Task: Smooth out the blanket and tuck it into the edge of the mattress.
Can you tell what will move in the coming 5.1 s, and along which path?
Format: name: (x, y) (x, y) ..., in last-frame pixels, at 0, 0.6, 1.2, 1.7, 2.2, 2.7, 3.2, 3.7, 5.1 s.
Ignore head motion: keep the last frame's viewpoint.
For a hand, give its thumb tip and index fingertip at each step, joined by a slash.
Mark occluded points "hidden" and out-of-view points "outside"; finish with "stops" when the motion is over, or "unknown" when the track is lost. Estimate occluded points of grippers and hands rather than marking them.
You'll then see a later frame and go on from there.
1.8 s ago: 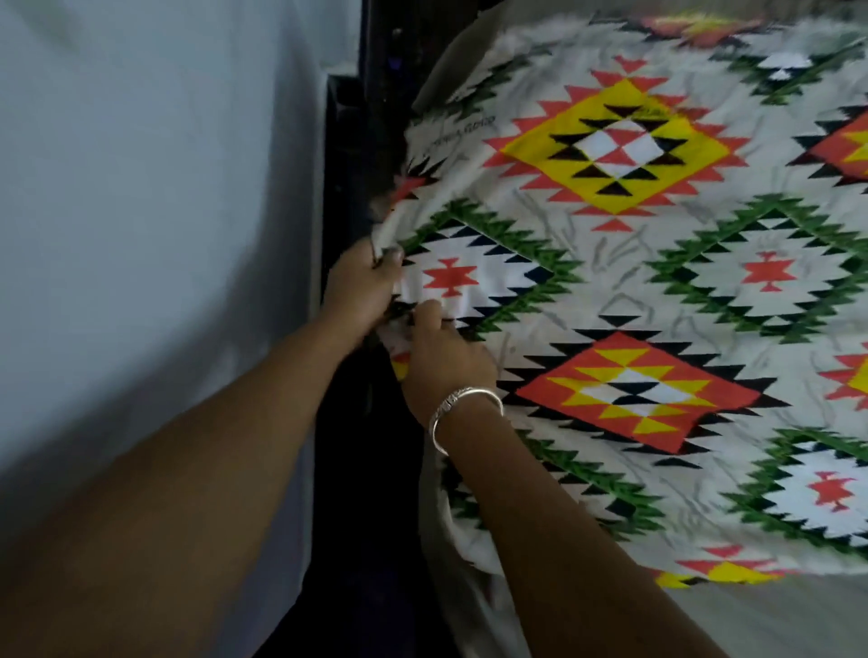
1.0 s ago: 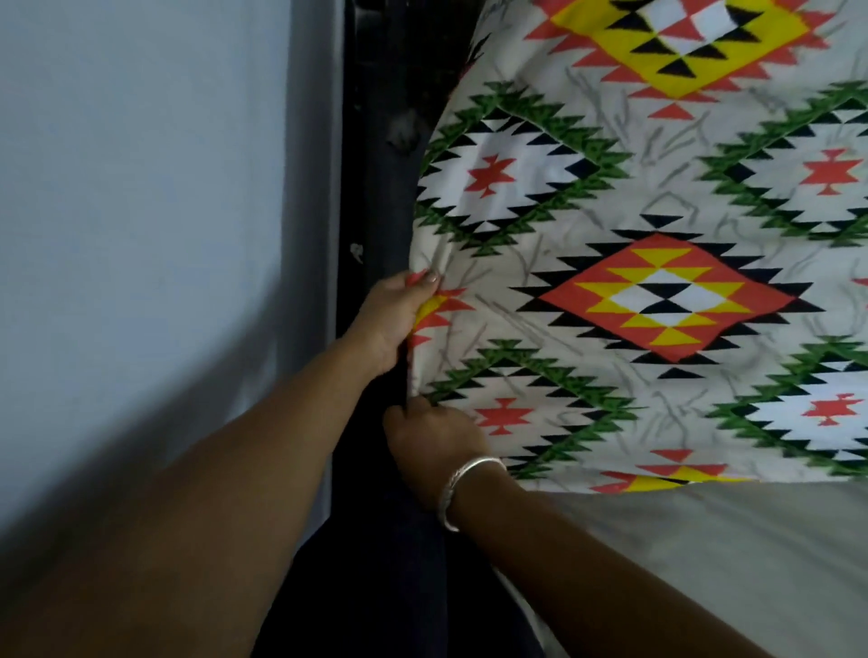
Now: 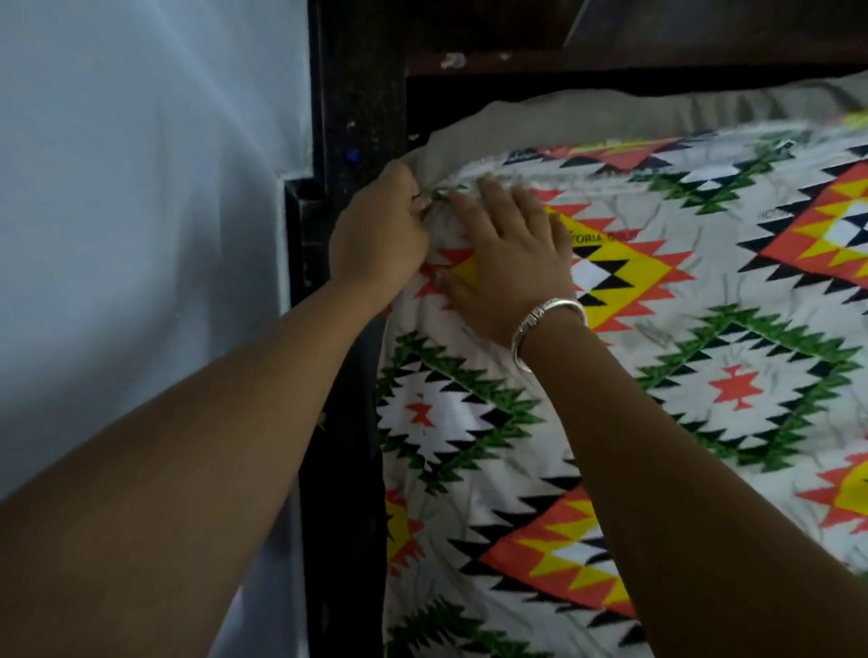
patterned blanket: (665, 353) (850, 378) outside outside stops
left hand: (411, 199)/(411, 199) (758, 214)/(835, 106) outside unknown
right hand: (442, 265)/(458, 181) (716, 234)/(817, 156) outside outside outside outside outside outside outside

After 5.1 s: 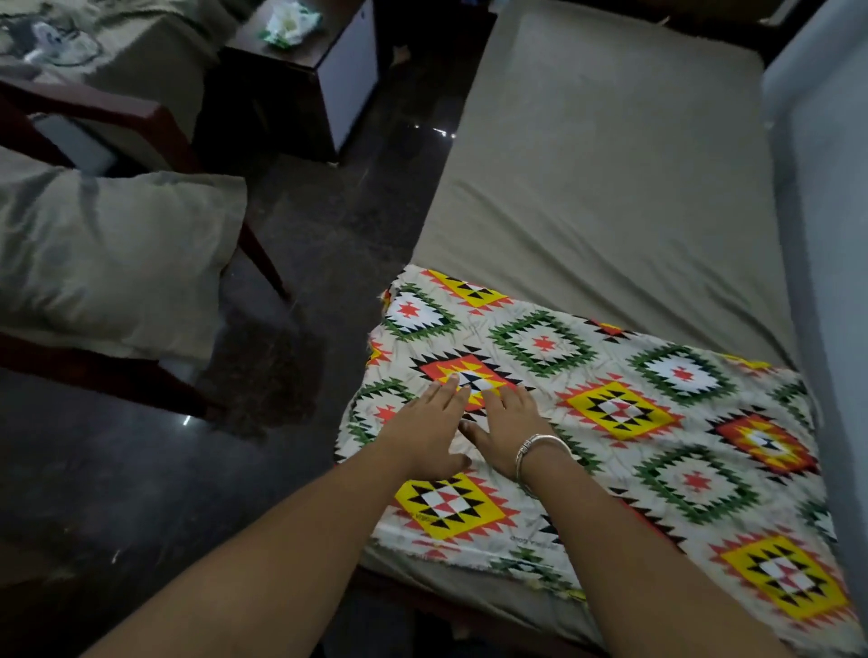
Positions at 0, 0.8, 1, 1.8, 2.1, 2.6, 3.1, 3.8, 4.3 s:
patterned blanket: (597, 448) (536, 446) (519, 442) (514, 432) (533, 432) (540, 441) (578, 460) (543, 431) (529, 431)
left hand: (470, 455)/(468, 378) (421, 375)/(433, 342) (413, 375)/(413, 338) (362, 568)/(374, 536) (393, 547)/(383, 536) (488, 495)/(520, 482) (522, 371)/(551, 359) (492, 286)/(497, 283) (471, 286)/(471, 282)
right hand: (461, 418)/(484, 386) (423, 370)/(442, 353) (445, 399)/(481, 395) (396, 529)/(433, 512) (444, 502)/(465, 507) (514, 493)/(557, 501) (541, 393)/(579, 418) (501, 287)/(512, 286) (486, 290)/(489, 296)

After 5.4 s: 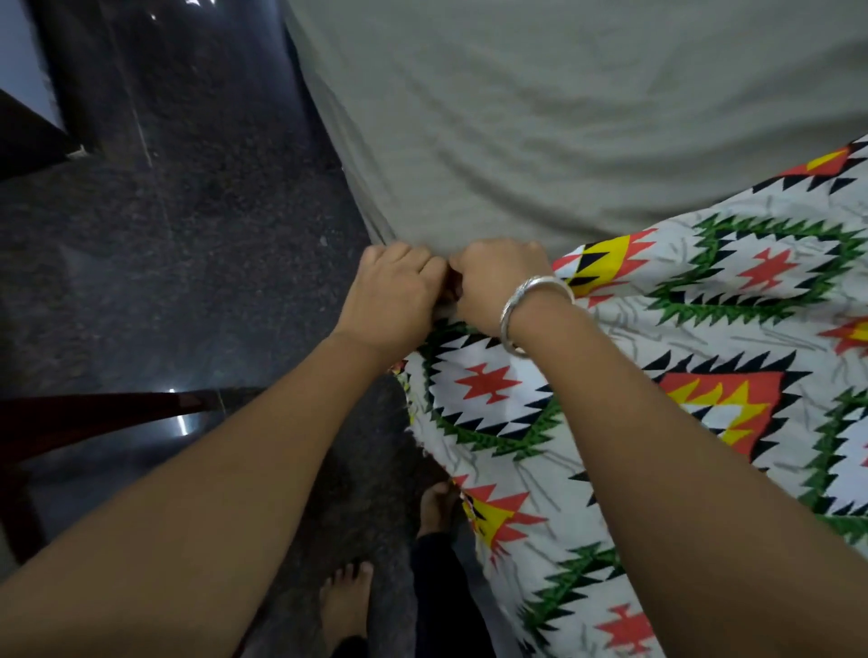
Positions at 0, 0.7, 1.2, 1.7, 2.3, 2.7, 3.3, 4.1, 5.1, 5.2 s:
patterned blanket: (705, 407) (618, 425) (665, 415) (682, 414) (842, 372) (842, 372) (842, 372) (842, 372) outside outside
left hand: (425, 299)/(422, 294) (442, 251)/(452, 243) (540, 228)/(552, 244) (614, 213)/(626, 228) (652, 145)/(666, 94) (687, 140)/(689, 126) (827, 49)/outside outside outside outside
right hand: (455, 280)/(450, 276) (468, 269)/(483, 286) (564, 275)/(559, 272) (636, 205)/(640, 211) (666, 148)/(704, 103) (742, 83)/(790, 61) outside outside outside outside

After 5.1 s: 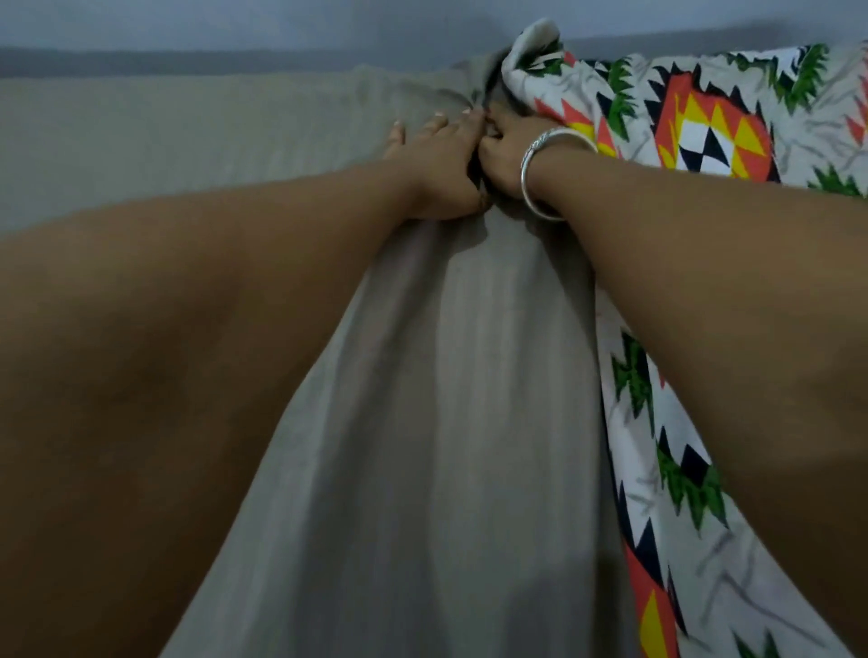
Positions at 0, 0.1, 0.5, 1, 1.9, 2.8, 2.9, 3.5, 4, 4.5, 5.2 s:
patterned blanket: (705, 149) (705, 124) (700, 112) (724, 221) (805, 407) outside outside outside outside outside outside
left hand: (482, 198)/(477, 102) (485, 206)/(473, 98) (482, 214)/(462, 100) (469, 209)/(420, 121) (560, 404)/(580, 395) outside outside outside outside unknown
right hand: (493, 138)/(501, 104) (504, 109)/(512, 102) (490, 113)/(512, 91) (443, 130)/(453, 93) (566, 350)/(577, 351) (577, 583)/(574, 559) (565, 645)/(593, 630) outside outside outside outside

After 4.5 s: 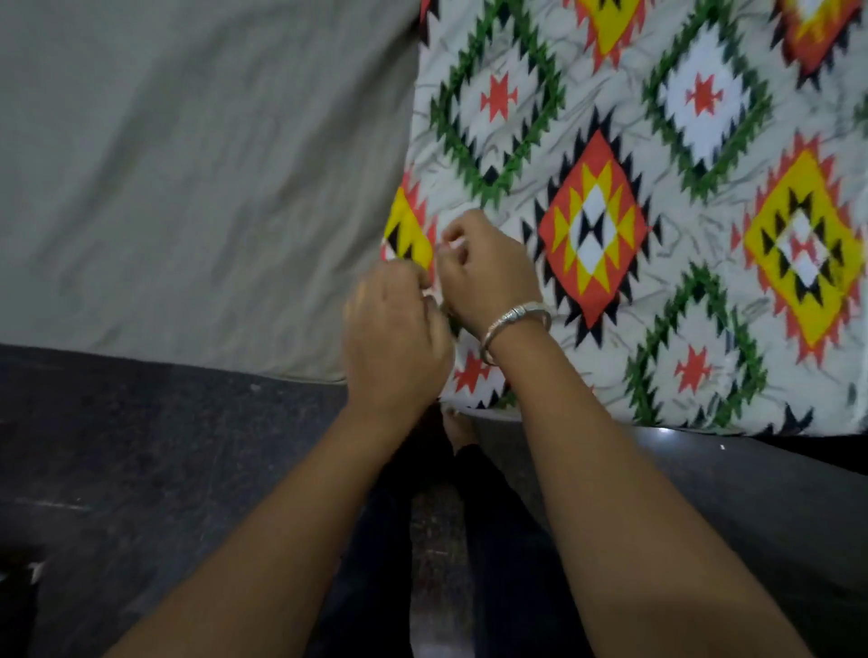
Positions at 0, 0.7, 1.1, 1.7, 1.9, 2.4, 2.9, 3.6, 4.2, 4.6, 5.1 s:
patterned blanket: (637, 217) (621, 245) (644, 231) (450, 216) stops
left hand: (426, 297)/(420, 288) (685, 383)/(684, 318) (491, 317)/(466, 261) (151, 308)/(134, 261) (35, 262)/outside outside outside outside outside outside outside
right hand: (442, 235)/(444, 234) (705, 345)/(748, 304) (497, 307)/(515, 245) (162, 288)/(185, 230) (79, 213)/(122, 145) outside/(54, 127) outside outside outside outside outside

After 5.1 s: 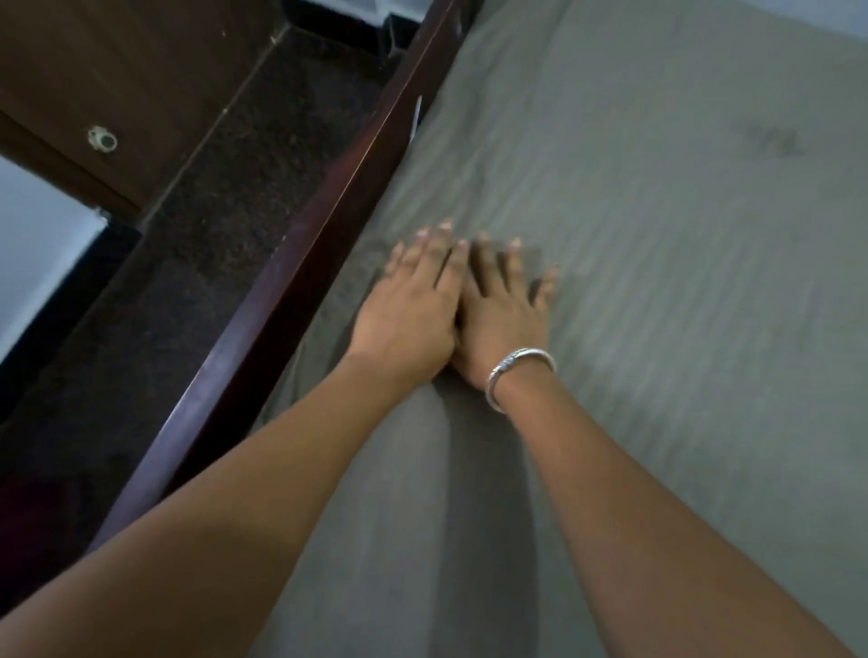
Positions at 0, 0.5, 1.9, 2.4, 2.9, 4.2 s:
left hand: (445, 297)/(448, 235) (446, 198)/(458, 142) outside/(187, 616) outside outside outside
right hand: (443, 299)/(456, 235) (455, 192)/(458, 144) outside/(219, 627) outside outside outside

